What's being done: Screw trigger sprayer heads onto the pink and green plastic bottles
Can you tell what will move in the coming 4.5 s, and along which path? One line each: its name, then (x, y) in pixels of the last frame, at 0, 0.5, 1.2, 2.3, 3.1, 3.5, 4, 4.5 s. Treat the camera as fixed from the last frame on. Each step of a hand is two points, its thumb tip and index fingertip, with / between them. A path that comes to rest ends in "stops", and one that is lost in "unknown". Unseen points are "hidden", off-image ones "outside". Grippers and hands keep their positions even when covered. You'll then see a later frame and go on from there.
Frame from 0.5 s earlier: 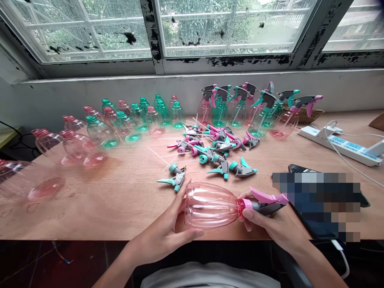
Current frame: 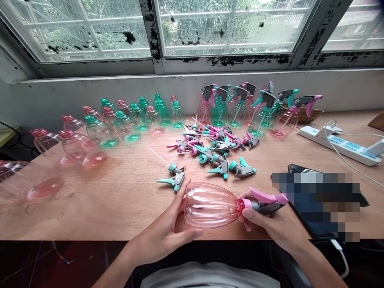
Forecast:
right hand: (241, 209)/(248, 230) (239, 210)/(241, 219) (239, 210)/(236, 208) (239, 211)/(247, 229) (240, 211)/(247, 228) (239, 210)/(246, 226) (240, 210)/(236, 208) (241, 209)/(235, 200)

